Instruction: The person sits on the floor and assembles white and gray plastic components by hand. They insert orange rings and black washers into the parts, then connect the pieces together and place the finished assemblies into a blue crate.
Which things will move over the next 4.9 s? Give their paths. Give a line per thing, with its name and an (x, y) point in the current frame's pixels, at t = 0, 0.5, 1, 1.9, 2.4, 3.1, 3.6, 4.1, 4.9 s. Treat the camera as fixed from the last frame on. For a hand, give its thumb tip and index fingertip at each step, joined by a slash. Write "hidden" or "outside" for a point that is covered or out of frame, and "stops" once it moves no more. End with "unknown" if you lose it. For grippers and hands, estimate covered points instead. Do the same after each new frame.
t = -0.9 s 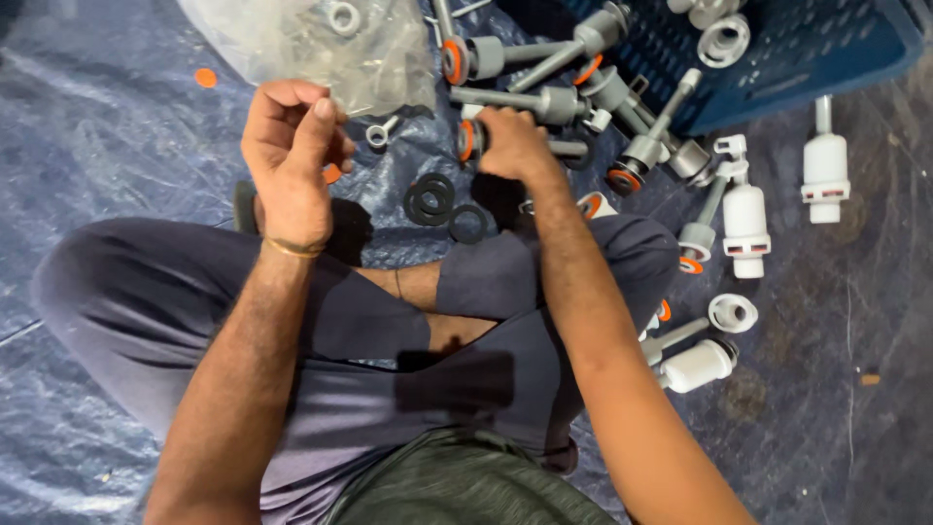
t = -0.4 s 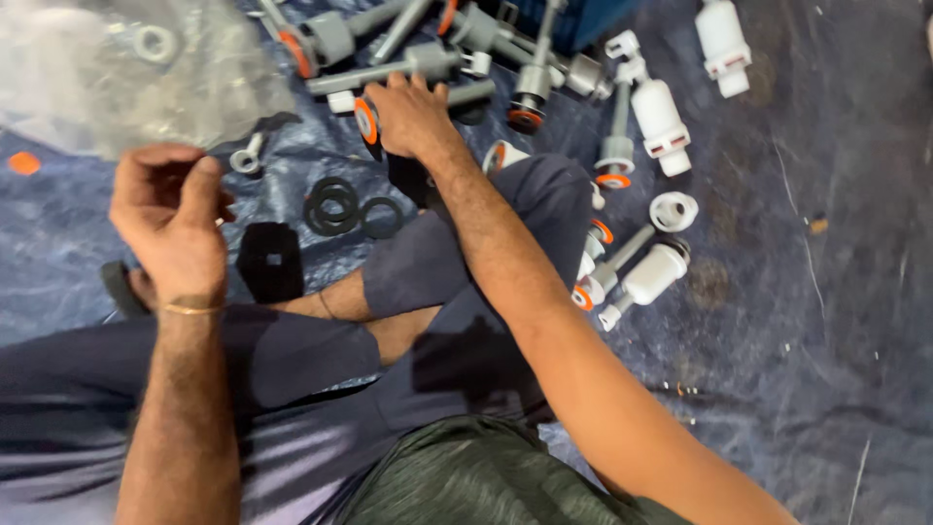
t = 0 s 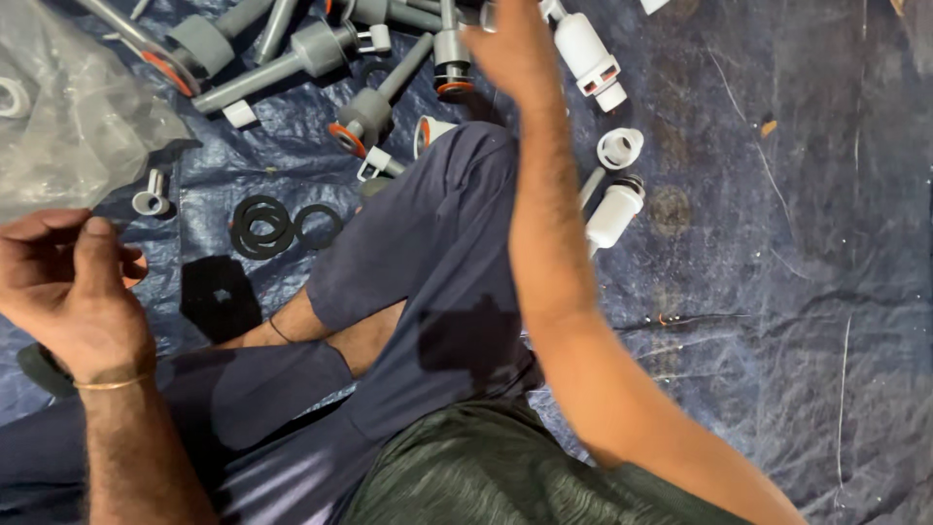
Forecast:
assembled white flush valve: (585, 52) (584, 58) (388, 102) hidden hidden hidden hidden hidden hidden
white cylinder valve with gray base: (614, 213) (614, 213) (614, 213) (620, 212) (623, 211) (499, 124) (270, 209) (171, 186) outside
left hand: (103, 225)/(81, 224) (148, 204)/(135, 208) (277, 257)/(246, 187) outside (243, 211)/(222, 187) (222, 254)/(168, 193) (226, 252)/(175, 207) (187, 233)/(92, 212) outside
right hand: (463, 34)/outside (561, 78)/(604, 65) (418, 128)/(428, 74) (462, 75)/(470, 66) (615, 214)/(647, 216) (515, 169)/(544, 112) (328, 224)/(290, 161) (484, 67)/(486, 46) (334, 62)/(332, 49)

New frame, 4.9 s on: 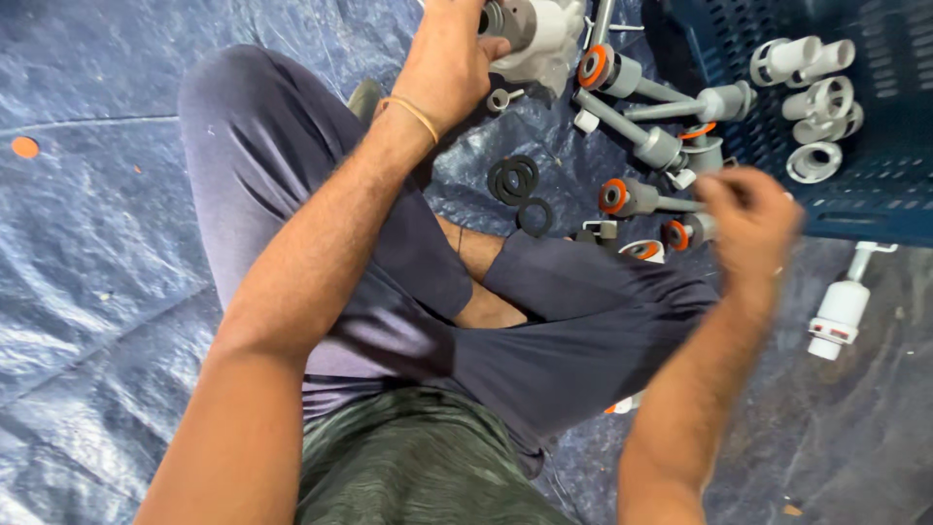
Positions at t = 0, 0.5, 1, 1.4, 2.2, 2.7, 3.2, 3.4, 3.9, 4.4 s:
white cylinder valve with gray base: (531, 25) (477, 12) (571, 70) (601, 90) (576, 104) (578, 104) (609, 111) (607, 116) (591, 33) (581, 40)
orange rubber ring: hidden hidden (575, 131) (552, 152) (557, 152) (552, 153) (525, 144) (525, 147) (527, 109) (541, 128)
white plastic valve housings: (795, 60) (795, 60) (795, 60) hidden hidden hidden hidden hidden (804, 51) (764, 66)
left hand: (502, 46)/outside (503, 49)/(491, 1) (578, 142)/(576, 120) (570, 142)/(571, 132) (565, 140)/(564, 127) (571, 131)/(562, 124) (585, 146)/(588, 113) (579, 148)/(579, 112) (581, 66)/(579, 37) (589, 74)/(590, 41)
right hand: (696, 187)/(700, 180) (418, 102)/(417, 91) (587, 150)/(593, 141) (581, 158)/(603, 169) (589, 155)/(604, 169) (590, 154)/(599, 160) (580, 158)/(599, 136) (612, 147)/(631, 128) (797, 41)/(848, 32) (766, 41)/(824, 12)

